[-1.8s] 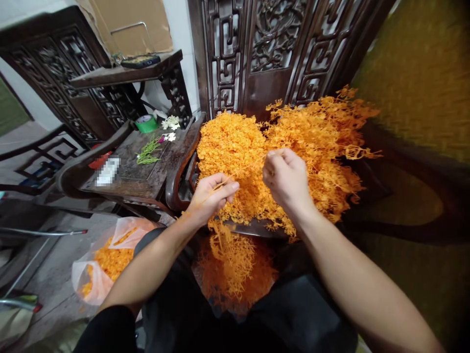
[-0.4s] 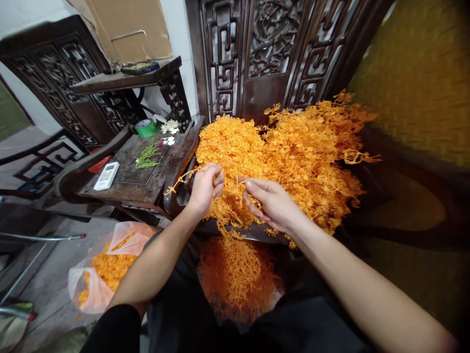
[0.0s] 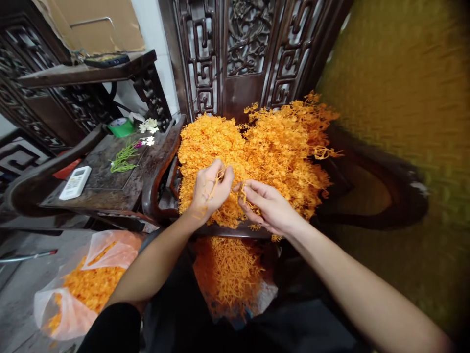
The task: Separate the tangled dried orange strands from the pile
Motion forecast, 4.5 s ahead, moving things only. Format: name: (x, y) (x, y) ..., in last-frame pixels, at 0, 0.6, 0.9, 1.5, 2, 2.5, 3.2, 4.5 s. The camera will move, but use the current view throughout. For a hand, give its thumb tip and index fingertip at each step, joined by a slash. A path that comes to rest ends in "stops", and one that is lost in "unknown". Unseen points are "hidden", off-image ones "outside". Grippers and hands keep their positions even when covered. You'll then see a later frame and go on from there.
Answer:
orange branching strand: (224, 186) (173, 187) (167, 211) (160, 198) (207, 215) (203, 215) (213, 215) (191, 218)
left hand: (232, 167)/(221, 181) (207, 158)/(185, 170) (196, 177)/(172, 187) (177, 158)/(165, 171) (229, 177)/(217, 170) (213, 195)/(212, 194) (218, 197)/(213, 200) (207, 209)/(200, 210)
right hand: (242, 186)/(237, 190) (228, 208)/(242, 223) (209, 190)/(206, 188) (226, 201)/(228, 204) (231, 199)/(237, 209) (226, 186)/(226, 193) (210, 202)/(216, 205) (236, 188)/(228, 181)

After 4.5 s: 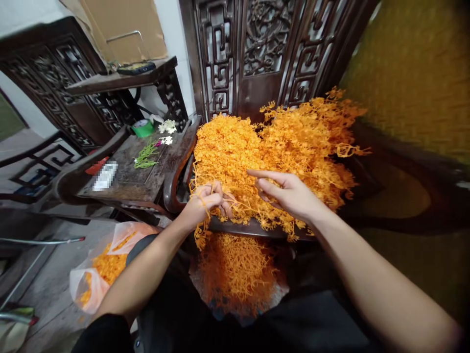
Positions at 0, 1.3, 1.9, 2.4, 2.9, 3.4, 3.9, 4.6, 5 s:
orange branching strand: (209, 208) (198, 203) (204, 205) (203, 208) (188, 207) (191, 200) (187, 194) (170, 190) (193, 216)
left hand: (225, 200)/(218, 201) (222, 179)/(208, 192) (228, 189)/(207, 195) (239, 209)/(211, 202) (226, 195)/(202, 197) (217, 180)/(199, 186) (215, 164)/(193, 175) (191, 147)/(175, 166) (214, 174)/(198, 193)
right hand: (254, 181)/(245, 175) (221, 196)/(231, 211) (258, 179)/(246, 177) (250, 167)/(258, 174) (231, 191)/(239, 199) (228, 200)/(231, 206) (235, 200)/(247, 212) (224, 215)/(230, 225) (210, 206)/(220, 217)

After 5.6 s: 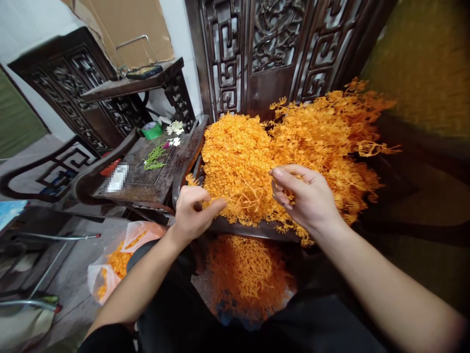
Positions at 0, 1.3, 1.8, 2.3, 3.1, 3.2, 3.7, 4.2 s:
orange branching strand: (206, 199) (195, 210) (227, 222) (204, 229) (210, 234) (212, 238) (205, 241) (203, 252)
left hand: (222, 202)/(221, 202) (210, 176)/(201, 167) (244, 192)/(243, 192) (230, 174)/(225, 187) (231, 191)/(224, 203) (237, 195)/(229, 207) (243, 209)/(236, 218) (239, 214)/(232, 225)
right hand: (273, 171)/(275, 180) (235, 207)/(242, 219) (244, 193)/(248, 198) (260, 187)/(271, 189) (262, 187)/(255, 173) (251, 196)/(246, 181) (255, 207)/(243, 184) unknown

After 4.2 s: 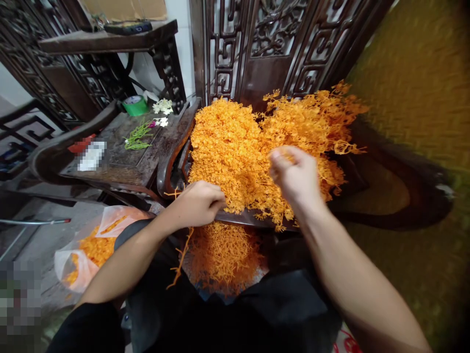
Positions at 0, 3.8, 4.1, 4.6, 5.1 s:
orange branching strand: hidden hidden outside (252, 188) (238, 185)
left hand: (225, 200)/(218, 210) (328, 156)/(313, 139) (349, 143)/(328, 149) (275, 156)/(269, 143) (236, 183)/(232, 184)

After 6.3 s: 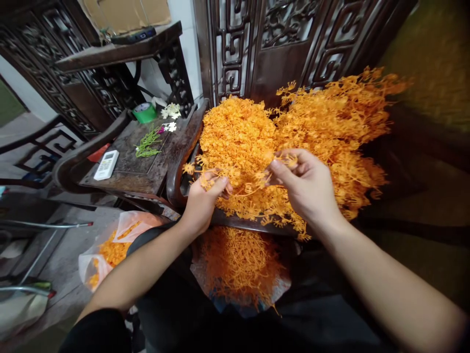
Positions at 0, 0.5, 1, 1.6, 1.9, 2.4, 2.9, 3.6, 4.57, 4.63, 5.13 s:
orange branching strand: (239, 183) (247, 209) (239, 193) (234, 204) (251, 225) (233, 203) (252, 230) (267, 241) (266, 221) (265, 221) (254, 221)
left hand: (230, 176)/(225, 181) (250, 187)/(242, 205) (239, 176)/(233, 186) (253, 178)/(250, 189) (247, 176)/(246, 190) (244, 183)/(247, 187) (252, 201)/(251, 207) (261, 218)/(263, 224) (256, 230)/(263, 220) (255, 228)/(262, 212) (257, 229)/(263, 204)
right hand: (269, 164)/(277, 153) (255, 198)/(247, 193) (302, 158)/(311, 153) (266, 178)/(261, 177) (308, 138)/(311, 159) (270, 170)/(268, 161) (273, 155)/(275, 175) unknown

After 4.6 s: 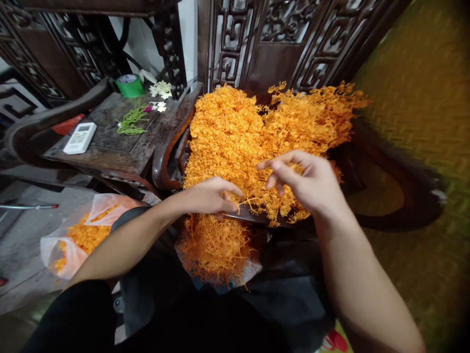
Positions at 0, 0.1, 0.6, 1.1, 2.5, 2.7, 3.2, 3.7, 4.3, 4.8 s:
orange branching strand: (246, 204) (245, 204) (236, 203) (235, 212) (234, 181) (233, 191) (235, 189) (230, 198) (220, 194) (236, 217)
left hand: (237, 211)/(244, 204) (236, 210)/(243, 196) (238, 210)/(245, 190) (235, 201)/(239, 184) (239, 168)/(232, 167) (239, 180)/(238, 180) (225, 192)/(237, 155) (237, 178)/(235, 173) (237, 168)/(224, 171) (240, 170)/(231, 173)
right hand: (273, 159)/(272, 165) (259, 174)/(253, 174) (230, 195)/(227, 191) (249, 160)/(250, 148) (245, 165)/(243, 177) (233, 175)/(241, 190) (257, 168)/(260, 184) (237, 174)/(243, 193) (227, 183)/(233, 148) (237, 168)/(237, 172)

